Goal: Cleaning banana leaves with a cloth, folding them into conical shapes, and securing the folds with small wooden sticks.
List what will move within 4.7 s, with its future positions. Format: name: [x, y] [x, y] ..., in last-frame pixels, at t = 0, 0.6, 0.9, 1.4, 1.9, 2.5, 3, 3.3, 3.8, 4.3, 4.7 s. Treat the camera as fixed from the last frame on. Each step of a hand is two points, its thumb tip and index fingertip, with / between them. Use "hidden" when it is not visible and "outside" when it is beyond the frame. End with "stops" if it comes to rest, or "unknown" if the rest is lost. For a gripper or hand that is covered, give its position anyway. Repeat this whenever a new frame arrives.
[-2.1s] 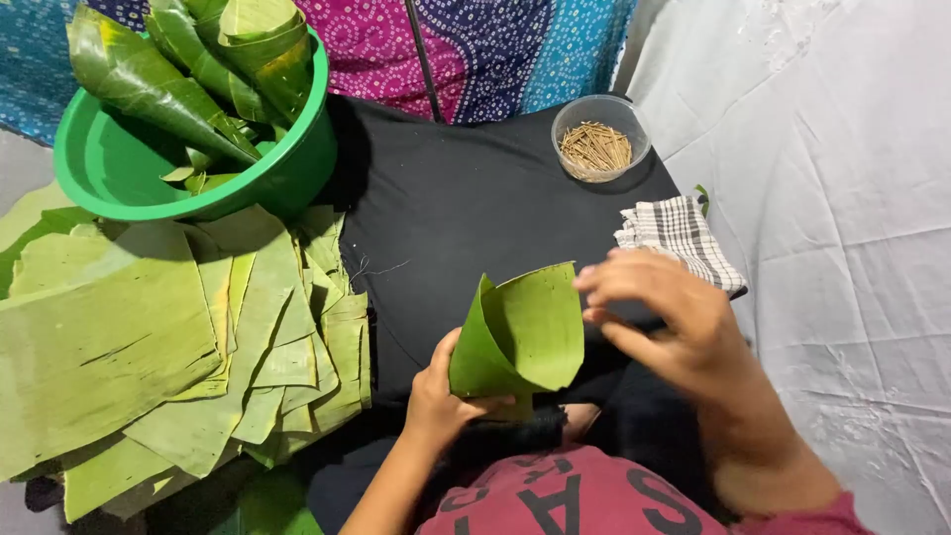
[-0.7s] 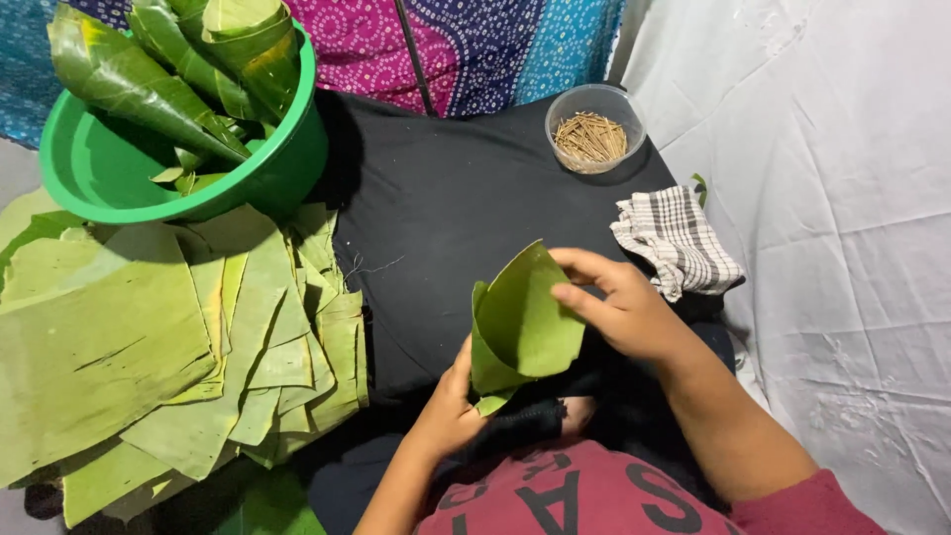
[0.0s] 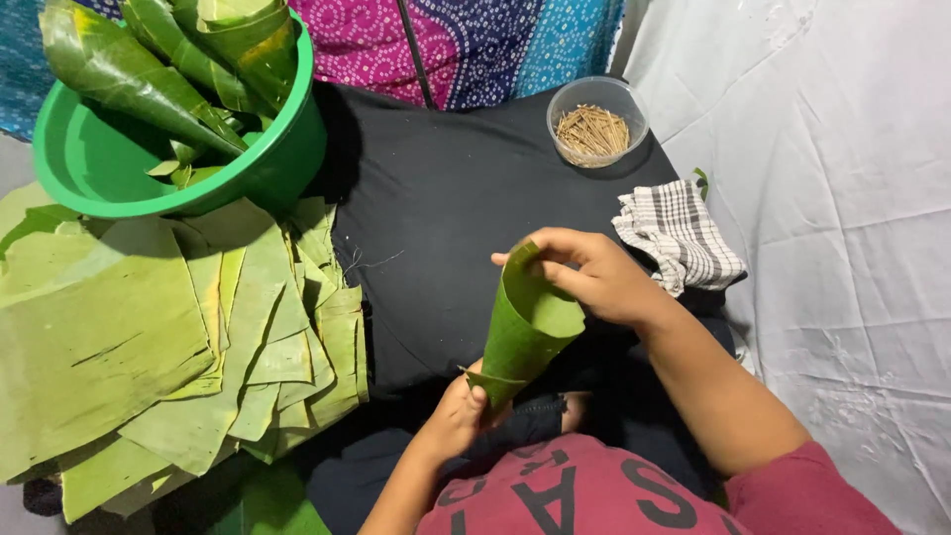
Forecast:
banana leaf cone: [520, 330] [470, 299] [461, 296] [443, 301] [469, 321] [526, 246] [526, 210] [519, 208] [520, 206] [502, 215] [480, 268]
left hand: [482, 385]/[516, 373] [462, 359]/[474, 322] [483, 358]/[408, 303] [466, 354]/[437, 274] [510, 360]/[511, 329] [528, 262]/[537, 252] [545, 232]/[540, 212] [539, 235]/[537, 210] [539, 232]/[539, 209] [526, 239]/[518, 215] [508, 295]/[496, 268]
right hand: [543, 276]/[516, 266] [499, 382]/[485, 329] [489, 355]/[474, 321] [498, 344]/[495, 317] [526, 335]/[512, 309] [601, 217]/[591, 203] [577, 138]/[573, 140] [569, 131]/[581, 139] [581, 124]/[583, 124] [571, 202]/[547, 193] [542, 261]/[541, 258]

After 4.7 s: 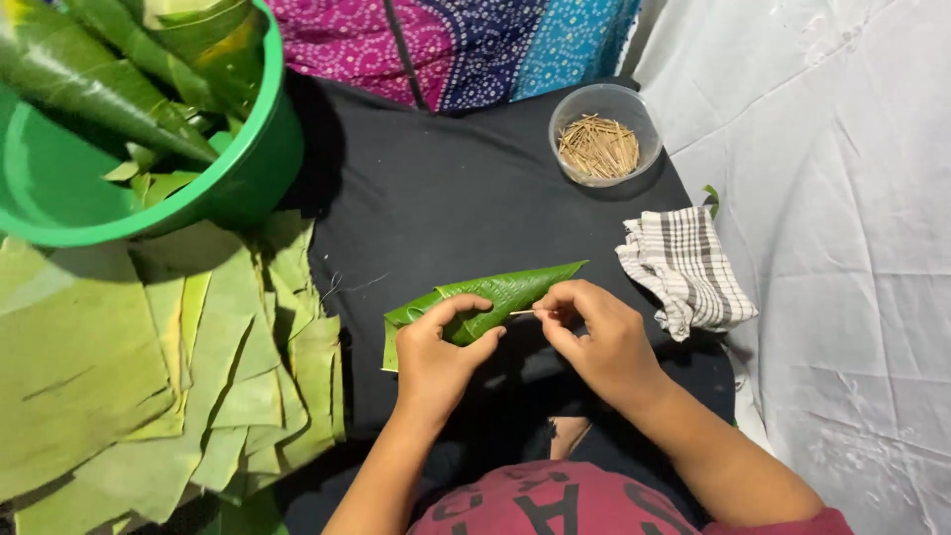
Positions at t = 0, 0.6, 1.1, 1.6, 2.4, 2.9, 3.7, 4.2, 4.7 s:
banana leaf cone: [473, 305] [464, 338] [459, 346] [473, 347] [477, 350] [478, 349] [467, 394] [441, 359] [423, 383]
small wooden stick: [523, 312] [515, 342] [521, 342] [520, 359] hidden hidden hidden hidden hidden
left hand: [502, 336]/[490, 307] [505, 365]/[499, 339] [497, 361]/[490, 330] [512, 373]/[509, 344] [518, 376]/[507, 337] [508, 370]/[468, 309] [477, 404]/[426, 326] [487, 431]/[422, 368] [488, 413]/[488, 394]
right hand: [543, 305]/[542, 305] [522, 332]/[538, 359] [534, 344]/[531, 342] [532, 362]/[531, 366] [523, 361]/[527, 364] [535, 355]/[543, 372] [533, 456]/[504, 369] [503, 431]/[504, 326] [500, 438]/[492, 366]

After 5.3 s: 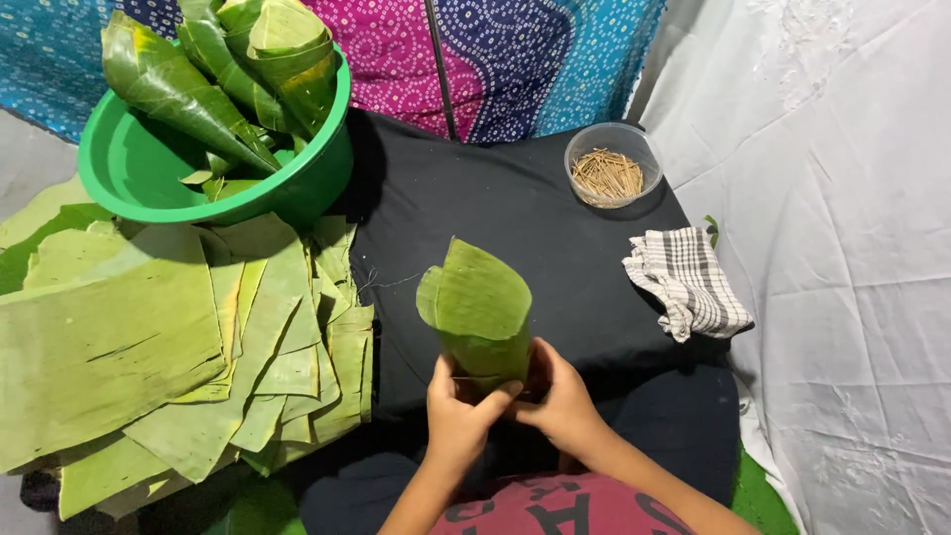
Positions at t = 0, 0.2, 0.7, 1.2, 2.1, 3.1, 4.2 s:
banana leaf cone: [480, 320] [493, 324] [527, 406] [550, 407] [496, 287] [355, 217] outside
left hand: [510, 393]/[482, 347] [515, 399]/[493, 346] [504, 394]/[500, 356] [487, 385]/[480, 364] [484, 351]/[499, 333] [405, 306]/[400, 281] [316, 38]/[262, 16]
right hand: [510, 411]/[517, 344] [514, 408]/[511, 351] [525, 380]/[523, 347] [525, 382]/[519, 353] [492, 376]/[531, 320] [443, 302]/[431, 230] [322, 55]/outside

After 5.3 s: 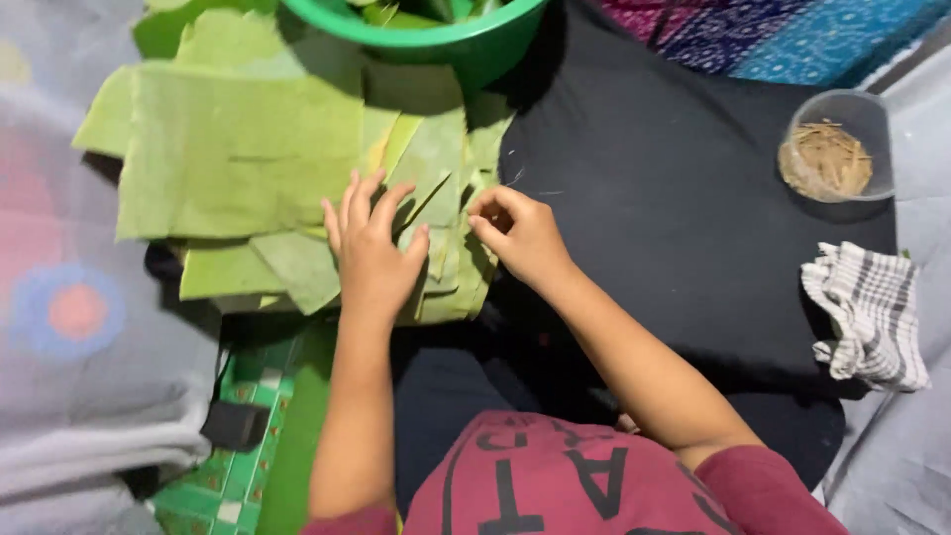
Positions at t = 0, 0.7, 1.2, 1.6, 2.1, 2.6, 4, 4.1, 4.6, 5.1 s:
rectangular banana leaf sheet: hidden [347, 211] [347, 211] [359, 203] [516, 242] [677, 294] [758, 335] stops
checkered cloth: [865, 315] [865, 315] [865, 315] [865, 315] [865, 315] [865, 315] [641, 293] [703, 301] [726, 312] [835, 349]
bunch of pale banana leaves: [242, 153] [273, 135] [277, 107] [282, 104] [292, 152] stops
left hand: [427, 233]/[414, 191] [317, 245]/[294, 220] [316, 208]/[305, 181] [303, 179]/[296, 172] [457, 317]/[476, 280] [603, 338]/[639, 312] [585, 300]/[587, 274] [581, 300]/[589, 265] stops
right hand: [473, 223]/[473, 213] [400, 143]/[395, 130] [390, 198]/[380, 160] [420, 235]/[405, 227] [597, 288]/[569, 283] [745, 381]/[723, 364] [604, 289]/[608, 248] [684, 277]/[688, 250] [703, 287]/[729, 254] [824, 317]/[824, 290]

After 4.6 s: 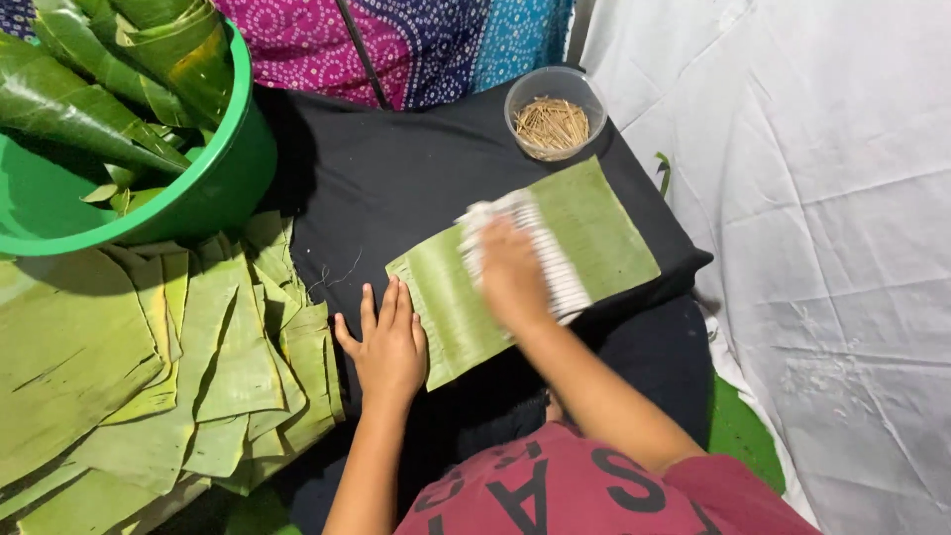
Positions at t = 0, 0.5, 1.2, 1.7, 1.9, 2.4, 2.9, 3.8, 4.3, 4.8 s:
checkered cloth: [523, 260] [613, 237] [497, 271] [604, 228] [519, 269] [558, 272] [481, 296] [512, 266] [519, 256] [541, 275]
right hand: [490, 254]/[489, 219] [585, 221]/[576, 201] [466, 268]/[453, 247] [568, 219]/[575, 186] [487, 266]/[484, 232] [527, 267]/[521, 236] [447, 298]/[442, 267] [479, 266]/[474, 232] [491, 260]/[478, 232] [504, 272]/[499, 238]

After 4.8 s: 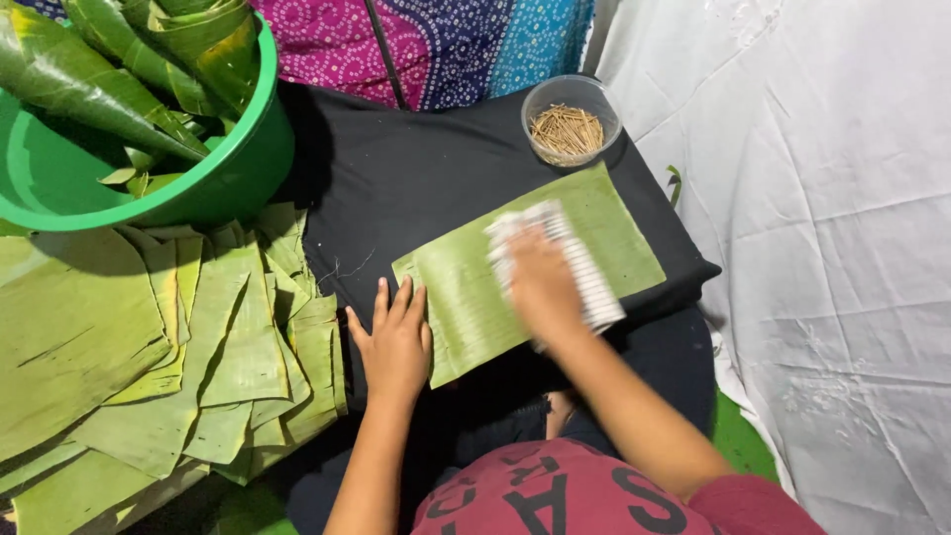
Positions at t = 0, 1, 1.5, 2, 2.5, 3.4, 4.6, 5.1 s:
rectangular banana leaf sheet: [528, 272] [524, 288] [486, 349] [514, 297] [522, 280] stops
checkered cloth: [554, 273] [665, 252] [661, 245] [661, 245] [652, 260] [466, 313] [581, 241] [502, 286]
left hand: [420, 321]/[424, 287] [481, 403]/[464, 328] [367, 424]/[399, 394] [381, 281]/[375, 274] [419, 301]/[392, 271] [425, 320]/[417, 285] [423, 306]/[412, 265] [420, 304]/[411, 267]
right hand: [516, 270]/[512, 236] [645, 251]/[628, 211] [635, 326]/[596, 292] [605, 245]/[620, 209] [671, 244]/[693, 245] [503, 301]/[506, 255] [554, 236]/[565, 201] [478, 289]/[462, 261]

